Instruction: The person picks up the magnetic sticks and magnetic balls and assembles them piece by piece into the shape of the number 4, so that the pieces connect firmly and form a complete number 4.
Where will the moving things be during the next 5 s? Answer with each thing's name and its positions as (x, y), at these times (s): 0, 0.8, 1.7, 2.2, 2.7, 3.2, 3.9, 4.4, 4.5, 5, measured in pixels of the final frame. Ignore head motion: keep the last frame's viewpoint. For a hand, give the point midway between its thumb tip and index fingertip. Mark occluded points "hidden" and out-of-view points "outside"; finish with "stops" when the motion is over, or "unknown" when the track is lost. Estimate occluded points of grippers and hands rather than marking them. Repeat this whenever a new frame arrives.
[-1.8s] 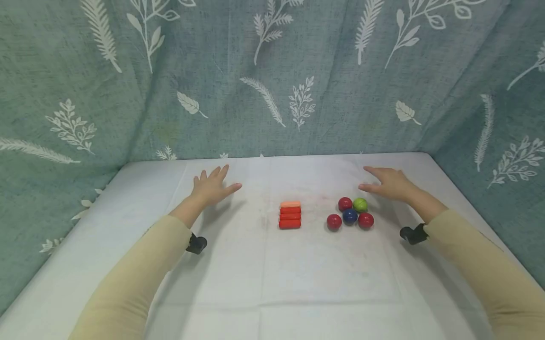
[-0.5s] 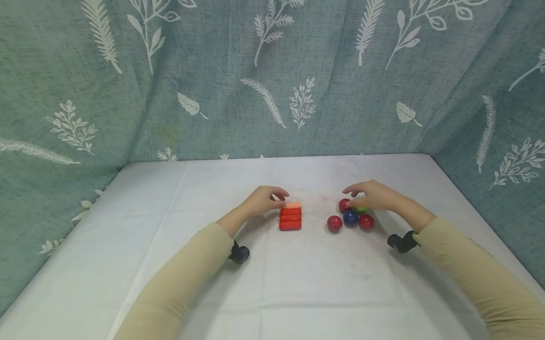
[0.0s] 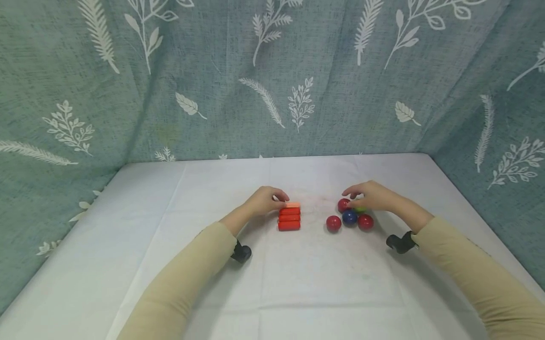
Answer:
peach magnetic stick: (290, 205) (290, 203) (292, 198) (297, 198) (298, 199) (299, 197) (296, 197) (294, 200) stops
red magnetic ball: (344, 205) (343, 205) (319, 196) (315, 198) (314, 197) (312, 192) (307, 188) (304, 187) (303, 186) (297, 186)
left hand: (276, 203) (277, 203) (279, 199) (284, 199) (284, 199) (288, 196) (288, 198) (289, 197) (288, 197) (282, 196)
right hand: (334, 201) (328, 204) (307, 194) (304, 196) (303, 194) (301, 189) (297, 184) (296, 183) (297, 182) (313, 203)

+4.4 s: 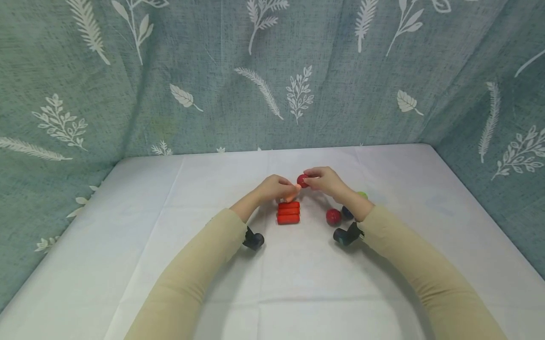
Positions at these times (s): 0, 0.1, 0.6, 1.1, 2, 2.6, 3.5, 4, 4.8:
peach magnetic stick: (293, 194) (292, 194) (290, 192) (292, 191) (292, 190) (299, 188) (301, 187) (300, 187) (307, 185)
red magnetic ball: (303, 180) (302, 179) (295, 180) (295, 177) (293, 176) (293, 175) (293, 177) (295, 175) (305, 173)
red magnetic ball: (334, 216) (334, 216) (334, 216) (332, 217) (332, 217) (317, 197) (311, 197) stops
left hand: (288, 191) (287, 191) (281, 190) (282, 175) (282, 173) (283, 172) (283, 173) (284, 172) (297, 185)
right hand: (294, 176) (296, 176) (312, 197) (321, 217) (319, 219) (305, 196) (300, 198) stops

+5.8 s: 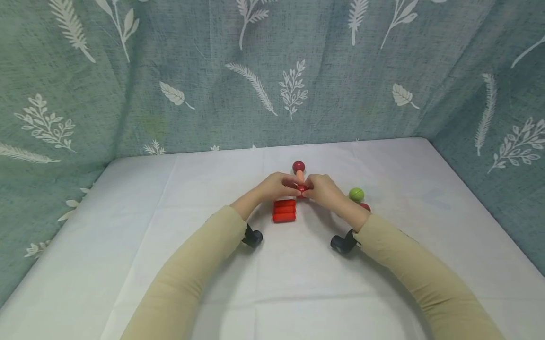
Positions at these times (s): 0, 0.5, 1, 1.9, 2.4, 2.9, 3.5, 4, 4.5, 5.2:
peach magnetic stick: (301, 178) (296, 176) (284, 176) (273, 177) stops
red magnetic ball: (299, 167) (295, 165) (283, 165) (272, 167) stops
red magnetic ball: (302, 191) (298, 190) (285, 190) (273, 192) stops
red magnetic stick: (284, 203) (284, 203) (284, 203) (286, 202) (292, 196) (289, 191) stops
left hand: (291, 188) (286, 186) (273, 186) (261, 190) stops
right hand: (293, 192) (297, 195) (286, 199) (280, 203) (285, 196) (283, 193) (282, 191) (286, 186) (303, 185) (332, 205)

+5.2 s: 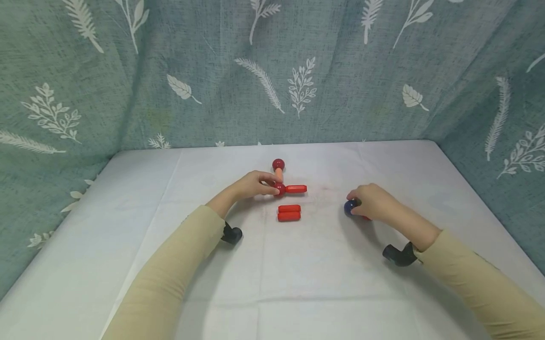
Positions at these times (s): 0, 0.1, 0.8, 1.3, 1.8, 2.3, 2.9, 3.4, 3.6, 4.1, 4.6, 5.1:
blue magnetic ball: (351, 207) (351, 207) (341, 196) (327, 185) (318, 186) (313, 190) stops
right hand: (339, 205) (339, 205) (329, 196) (315, 183) (308, 184) (303, 187) (304, 185) (303, 185) (304, 185) (305, 184) (308, 187) (287, 205)

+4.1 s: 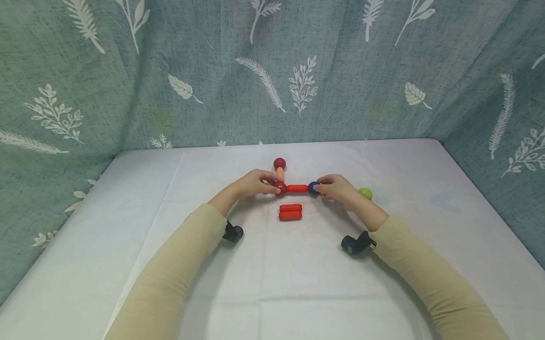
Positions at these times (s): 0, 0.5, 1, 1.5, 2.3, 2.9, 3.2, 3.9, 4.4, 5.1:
red magnetic stick: (290, 208) (290, 208) (290, 208) (291, 208) (321, 210) (321, 210) (320, 210) (316, 197) (316, 168) (311, 170)
right hand: (306, 184) (310, 186) (288, 204) (283, 207) (315, 213) (312, 214) (312, 214) (308, 200) (307, 170) (302, 172)

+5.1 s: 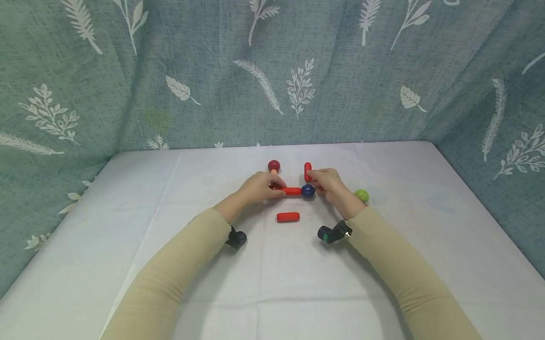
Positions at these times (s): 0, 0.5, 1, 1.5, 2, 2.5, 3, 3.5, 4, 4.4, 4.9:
red magnetic ball: (369, 210) (369, 210) (369, 210) (369, 210) (369, 210) (369, 210) (369, 210) (369, 210) (366, 212) (365, 212) (349, 183)
left hand: (275, 192) (275, 192) (275, 191) (276, 190) (290, 189) stops
right hand: (300, 174) (300, 177) (300, 178) (299, 178) (299, 178) (299, 179) (305, 170) (342, 179) (351, 211) (351, 211) (337, 181)

